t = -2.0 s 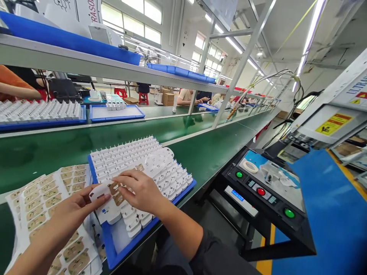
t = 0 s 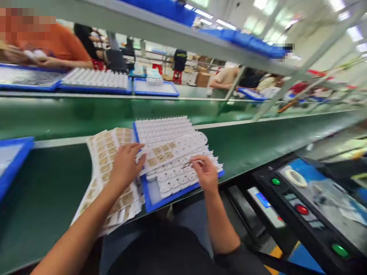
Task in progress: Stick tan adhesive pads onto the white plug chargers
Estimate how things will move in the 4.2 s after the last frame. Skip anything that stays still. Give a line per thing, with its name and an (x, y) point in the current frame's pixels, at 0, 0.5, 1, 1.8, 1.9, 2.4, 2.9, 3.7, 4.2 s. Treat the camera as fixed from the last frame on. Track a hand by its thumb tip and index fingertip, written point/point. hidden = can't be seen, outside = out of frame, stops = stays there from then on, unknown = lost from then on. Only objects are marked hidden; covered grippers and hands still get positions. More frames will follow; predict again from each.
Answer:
tan adhesive pad with liner: (187, 164) (190, 171) (173, 183) (137, 208) (138, 208) (137, 210) (131, 211) (129, 212) (128, 214)
white plug charger: hidden (162, 196) (138, 208) (133, 210) (134, 210) (130, 213) (127, 210) (126, 211) (125, 213)
left hand: (144, 155)/(144, 149) (165, 198)/(168, 192) (135, 202)/(135, 191) (137, 215)/(133, 199) (138, 216)/(134, 200) (136, 218)/(135, 195) (134, 222)/(128, 201) stops
right hand: (191, 162)/(189, 161) (197, 171)/(196, 170) (146, 238)/(151, 232) (145, 199)/(145, 198) (144, 199)/(145, 198) (142, 200)/(144, 199) (138, 202)/(139, 201) (136, 203)/(137, 202) (134, 204)/(135, 204)

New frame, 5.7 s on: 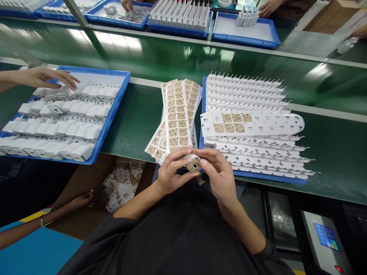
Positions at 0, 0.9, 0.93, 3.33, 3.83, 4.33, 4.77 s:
tan adhesive pad with liner: (194, 164) (151, 190) (152, 190) hidden (158, 182) (146, 178) (137, 181)
white plug charger: (193, 161) (103, 129) (98, 124) (111, 75) (116, 76) (119, 78) (119, 78)
left hand: (199, 173)/(193, 160) (99, 137)/(88, 118) (92, 130)/(81, 111) (109, 72)/(106, 72) (117, 75)/(113, 73) (75, 167)/(87, 158) (138, 182)/(138, 178)
right hand: (200, 160)/(196, 153) (150, 185)/(148, 188) (150, 184)/(148, 188) unknown

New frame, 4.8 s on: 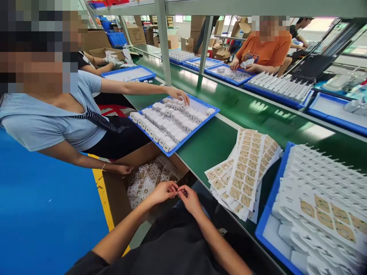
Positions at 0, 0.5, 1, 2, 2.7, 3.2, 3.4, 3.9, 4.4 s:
white backing sheet with a few tan pads: (338, 223) (338, 223) (338, 223) (338, 223) (338, 223) (338, 223) outside outside outside
tan adhesive pad with liner: (308, 209) (308, 209) (308, 209) (308, 209) (308, 209) (308, 209) (309, 211) (312, 219) (324, 235)
left hand: (179, 194)/(178, 190) (179, 192)/(175, 190) (161, 174)/(160, 172) (226, 191)/(231, 186) (237, 199)/(246, 188) (235, 196)/(241, 190) (271, 200)/(266, 195) (300, 205)/(294, 193) (312, 213)/(306, 197)
right hand: (179, 191)/(177, 191) (177, 190)/(176, 189) (181, 189)/(182, 191) (185, 195)/(184, 195) (253, 206)/(252, 194) (281, 215)/(282, 201) (296, 214)/(301, 202) (325, 224)/(318, 208) (326, 223)/(316, 214)

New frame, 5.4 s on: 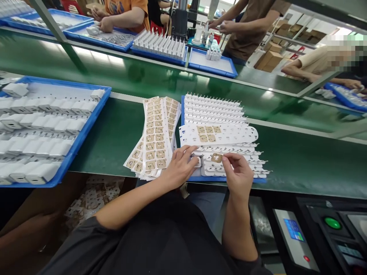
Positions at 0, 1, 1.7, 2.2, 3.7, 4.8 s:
tan adhesive pad with liner: (217, 158) (182, 185) (183, 173) (181, 172) (178, 177) (180, 181)
white plug charger: (196, 161) (181, 169) (180, 172) (180, 171) (177, 169) (181, 175)
left hand: (195, 165)/(198, 163) (184, 176)/(179, 164) (185, 179)/(183, 165) (185, 178)/(183, 165) (182, 176)/(176, 172) (185, 184)/(180, 174)
right hand: (224, 157)/(225, 157) (188, 178)/(186, 178) (190, 169)/(190, 168) (190, 168)/(189, 167) (181, 172)/(181, 169) (185, 181)/(183, 180)

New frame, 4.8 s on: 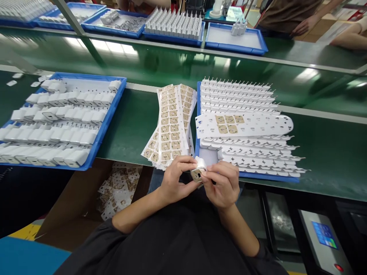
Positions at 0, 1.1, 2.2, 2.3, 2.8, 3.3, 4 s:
tan adhesive pad with liner: (197, 175) (188, 177) (187, 179) (188, 180) (192, 180) (192, 178) (182, 182)
white plug charger: (198, 169) (191, 169) (192, 170) (193, 171) (193, 170) (192, 169) (181, 160)
left hand: (203, 178)/(198, 168) (199, 183)/(184, 168) (198, 187)/(185, 171) (196, 185)/(185, 171) (198, 181)/(190, 176) (197, 177)/(192, 173) (189, 167)/(179, 156)
right hand: (203, 175)/(201, 175) (198, 182)/(203, 177) (197, 183)/(193, 185) (197, 183)/(194, 187) (196, 179)/(198, 174) (197, 172)/(197, 173) (189, 187)/(188, 189)

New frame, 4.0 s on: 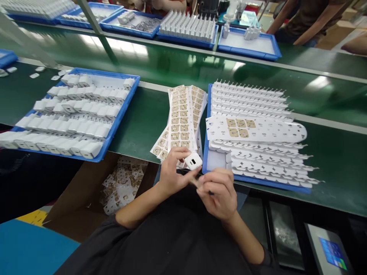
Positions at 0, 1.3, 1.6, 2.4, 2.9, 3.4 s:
white plug charger: (193, 160) (113, 75) (121, 83) hidden hidden hidden
left hand: (200, 168)/(192, 156) (116, 77)/(108, 71) (124, 80)/(120, 79) (124, 81)/(119, 80) (127, 78)/(122, 75) (222, 127)/(212, 122)
right hand: (202, 188)/(201, 190) (145, 185)/(146, 183) (150, 182)/(149, 179) (150, 183)/(149, 181) (153, 184)/(152, 183) (181, 202)/(168, 198)

